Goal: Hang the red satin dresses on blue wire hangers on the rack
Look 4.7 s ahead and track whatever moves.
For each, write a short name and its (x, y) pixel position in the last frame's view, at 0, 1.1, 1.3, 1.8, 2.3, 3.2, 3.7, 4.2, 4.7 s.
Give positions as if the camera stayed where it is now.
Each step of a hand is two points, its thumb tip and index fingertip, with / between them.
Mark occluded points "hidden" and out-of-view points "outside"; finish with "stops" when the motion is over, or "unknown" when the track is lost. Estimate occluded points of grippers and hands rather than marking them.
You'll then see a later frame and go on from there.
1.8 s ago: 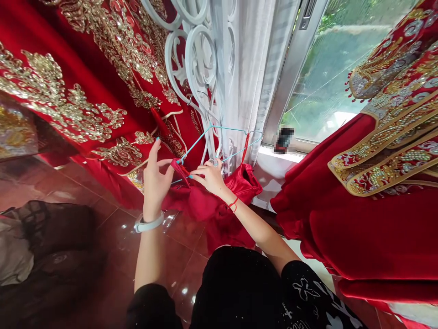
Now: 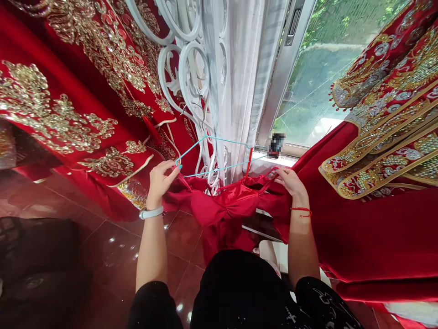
red satin dress: (222, 208) (223, 206) (224, 205) (220, 203) (214, 204) (222, 207) (230, 206) (229, 211) (218, 206)
blue wire hanger: (214, 155) (212, 155) (211, 155) (207, 152) (205, 153) stops
left hand: (180, 167)/(178, 171) (181, 169)/(181, 175) (181, 169)/(181, 175) (160, 178)/(151, 166) (164, 182)/(159, 174) (235, 169)/(235, 155) (247, 161)/(247, 159) (242, 163)/(243, 156) (193, 169)/(182, 160)
right hand: (273, 171)/(274, 175) (252, 150)/(250, 150) (254, 153)/(253, 149) (178, 177)/(174, 170) (178, 179)/(176, 180) (259, 167)/(258, 165) (266, 150)/(262, 150) (253, 156)/(251, 151) (240, 160)/(245, 146)

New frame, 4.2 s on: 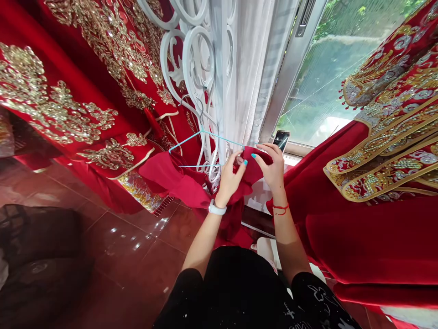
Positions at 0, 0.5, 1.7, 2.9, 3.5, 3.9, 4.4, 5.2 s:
red satin dress: (229, 208) (218, 202) (218, 201) (218, 211) (222, 213) (226, 215) (223, 211) (219, 212)
blue wire hanger: (207, 150) (205, 148) (208, 150) (181, 158) (214, 150) (209, 153) (206, 151) (206, 150)
left hand: (244, 160)/(245, 152) (194, 165)/(183, 154) (165, 162)/(164, 154) (168, 192)/(175, 187) (161, 213)/(174, 205) (168, 222)/(176, 220) (181, 206)/(176, 202) (157, 199)/(159, 198)
right hand: (256, 153)/(254, 148) (243, 157)/(248, 143) (262, 156)/(257, 156) (262, 175)/(262, 184) (273, 163)/(271, 159) (262, 166)/(262, 160) (250, 163)/(247, 167) (251, 156)/(248, 154)

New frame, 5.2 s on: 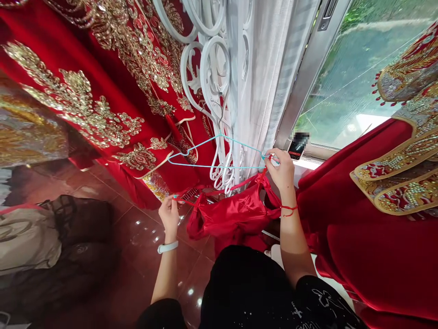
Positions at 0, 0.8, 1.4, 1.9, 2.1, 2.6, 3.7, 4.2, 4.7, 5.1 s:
red satin dress: (231, 215) (223, 211) (229, 207) (223, 204) (226, 207) (238, 207) (227, 210) (229, 207) (234, 208) (239, 207)
blue wire hanger: (220, 153) (227, 151) (223, 155) (230, 155) (231, 153) (226, 151) (233, 150) stops
right hand: (265, 159)/(263, 157) (271, 154)/(267, 149) (264, 154)/(254, 145) (235, 174)/(239, 166) (207, 175)/(213, 165) (199, 178)/(196, 181) (202, 180)/(198, 181) (258, 181)/(266, 173) (279, 192)/(280, 192) (292, 164)/(291, 160)

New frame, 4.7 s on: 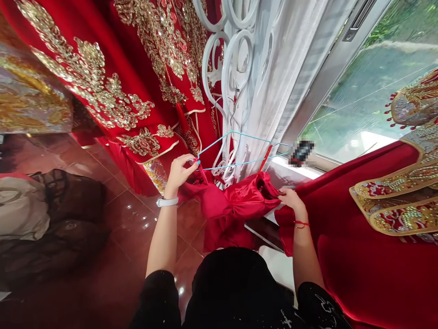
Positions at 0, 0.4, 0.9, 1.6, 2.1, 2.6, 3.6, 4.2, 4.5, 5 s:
red satin dress: (231, 207) (237, 206) (238, 202) (234, 204) (231, 201) (224, 199) (234, 199) (243, 197) stops
blue wire hanger: (236, 150) (238, 150) (237, 149) (232, 152) (229, 149) (231, 148) (228, 151) (229, 151) (230, 150) (226, 152)
left hand: (199, 163)/(196, 166) (198, 163)/(195, 167) (199, 162)/(197, 165) (195, 163)/(193, 165) (187, 185)/(178, 171) (183, 165)/(183, 158) (262, 164)/(264, 152) (270, 161)/(264, 164) (271, 157)/(261, 166) (261, 161)/(262, 163)
right hand: (276, 197)/(278, 197) (296, 172)/(295, 168) (282, 146)/(281, 145) (274, 155)/(270, 151) (196, 172)/(192, 160) (194, 169)/(194, 172) (275, 172)/(274, 169) (290, 155)/(286, 154) (295, 160)/(290, 158) (274, 152)/(268, 152)

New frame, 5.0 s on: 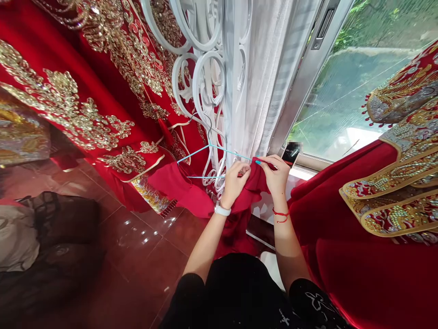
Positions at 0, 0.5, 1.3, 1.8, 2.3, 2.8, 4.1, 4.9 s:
red satin dress: (234, 210) (234, 212) (217, 215) (218, 216) (215, 212) (222, 228) (220, 222) (234, 227)
left hand: (249, 170)/(250, 172) (248, 177)/(249, 175) (172, 174)/(173, 163) (169, 174)/(172, 168) (143, 185)/(145, 173) (152, 208)/(155, 206) (169, 206)/(166, 205) (226, 273)/(228, 260)
right hand: (260, 160)/(254, 160) (270, 165)/(265, 161) (254, 164)/(245, 160) (258, 161)/(250, 160) (273, 169)/(269, 166) (270, 180)/(272, 189) (253, 175)/(251, 175) (249, 175)/(247, 174)

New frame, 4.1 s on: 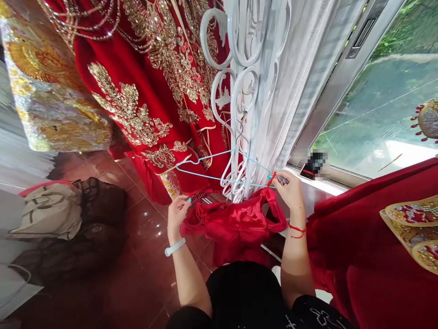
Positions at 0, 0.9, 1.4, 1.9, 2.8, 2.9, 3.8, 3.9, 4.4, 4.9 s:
red satin dress: (236, 221) (247, 230) (244, 229) (238, 233) (243, 221) (242, 221) (233, 219) (236, 217) (236, 219) (240, 219)
blue wire hanger: (233, 169) (229, 167) (229, 167) (235, 165) (240, 162) (240, 163) (242, 162) stops
left hand: (191, 200)/(187, 199) (234, 276)/(238, 264) unknown
right hand: (273, 179)/(271, 179) (269, 179)/(266, 178) (268, 180)/(265, 180) (274, 179)/(271, 175) (274, 165)/(274, 158) (259, 170)/(256, 164) (211, 187)/(207, 189) (213, 187)/(208, 188) (216, 187)/(211, 185) (288, 201)/(290, 207)

